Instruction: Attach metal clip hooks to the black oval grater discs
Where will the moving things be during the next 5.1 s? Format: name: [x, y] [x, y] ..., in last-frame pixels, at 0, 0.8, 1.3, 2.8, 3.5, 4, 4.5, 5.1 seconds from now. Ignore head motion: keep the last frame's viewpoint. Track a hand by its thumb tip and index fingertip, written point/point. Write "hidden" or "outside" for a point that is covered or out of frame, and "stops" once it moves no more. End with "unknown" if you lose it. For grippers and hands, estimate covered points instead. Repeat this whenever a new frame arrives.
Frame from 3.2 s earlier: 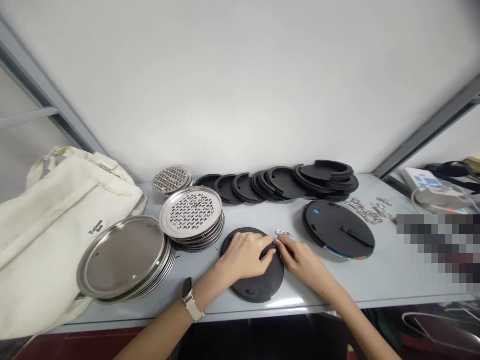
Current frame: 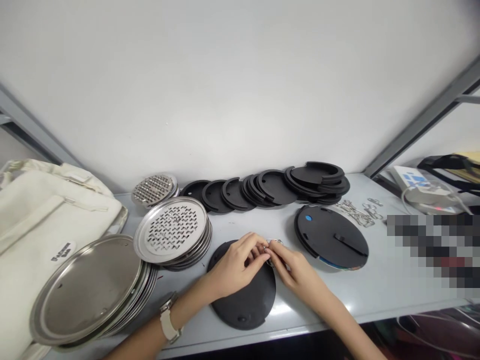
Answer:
small metal clip hook: [267, 250] [265, 258] [265, 261] [263, 252] [263, 253] [263, 255] stops
left hand: [266, 253]/[268, 251] [262, 250]/[258, 250] [264, 250]/[257, 250] [260, 264]/[254, 266] stops
right hand: [269, 253]/[272, 264] [303, 288]/[287, 266] [287, 257]/[277, 256] [270, 256]/[274, 266] [267, 255]/[271, 264] [269, 257]/[268, 264] stops

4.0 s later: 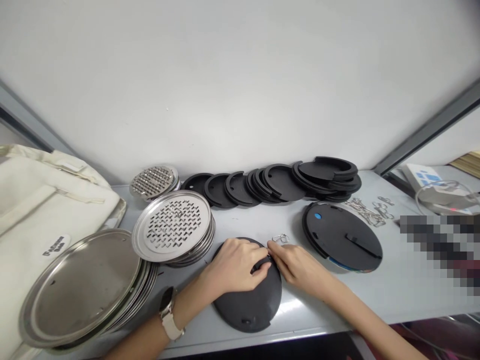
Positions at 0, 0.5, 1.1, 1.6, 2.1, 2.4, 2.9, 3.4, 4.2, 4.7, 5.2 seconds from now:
left hand: [266, 263]/[259, 264] [267, 265]/[259, 264] [266, 265]/[258, 265] [266, 265]/[258, 265] [267, 265]/[263, 253] [267, 265]/[269, 255] [267, 266]/[267, 258] [268, 266]/[265, 261] [267, 269]/[266, 264] [267, 269]/[268, 262] [270, 273]/[273, 249]
right hand: [275, 255]/[274, 263] [274, 257]/[272, 263] [275, 258]/[272, 263] [275, 260]/[274, 267] [275, 259]/[275, 267] [275, 259]/[275, 268] [274, 259]/[271, 263] [274, 259]/[273, 265] [276, 262]/[271, 267] [274, 261]/[276, 272] [278, 258]/[284, 273]

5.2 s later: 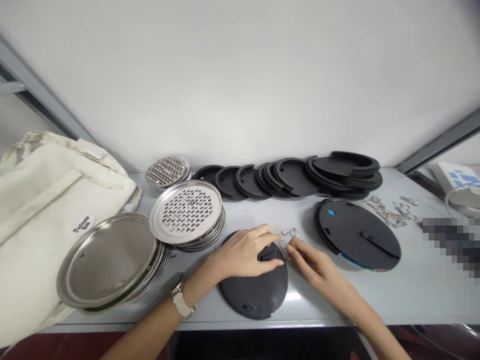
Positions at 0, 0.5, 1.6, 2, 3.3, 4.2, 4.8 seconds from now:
small metal clip hook: [284, 243] [300, 252] [302, 264] [298, 259] [283, 246] [284, 246] [288, 256]
left hand: [280, 263]/[284, 241] [278, 263]/[279, 254] [281, 246]/[282, 241] [278, 237]/[277, 230] [286, 266]/[286, 252] [285, 256]/[292, 240] [282, 244]/[283, 248]
right hand: [289, 250]/[294, 264] [305, 254]/[300, 252] [308, 260]/[300, 270] [304, 259]/[298, 267] [287, 248]/[290, 260] [289, 250]/[284, 252] [329, 258]/[300, 260]

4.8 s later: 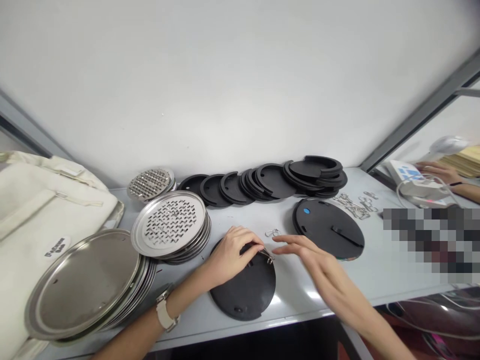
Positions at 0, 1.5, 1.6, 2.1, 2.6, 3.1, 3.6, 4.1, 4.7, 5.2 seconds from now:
left hand: [263, 246]/[264, 249] [265, 260]/[255, 259] [265, 259]/[256, 258] [264, 259]/[255, 257] [264, 261]/[255, 260] [265, 262]/[255, 262] [265, 261]/[256, 262] [264, 262]/[256, 263] [265, 262]/[255, 262] [266, 261]/[264, 254]
right hand: [300, 253]/[278, 259] [270, 251]/[279, 266] [271, 252]/[279, 264] [275, 252]/[277, 259] [278, 256]/[276, 261] [278, 259]/[270, 260] [283, 262]/[271, 262] [281, 262]/[270, 263] [276, 261]/[272, 268] [275, 261]/[272, 267]

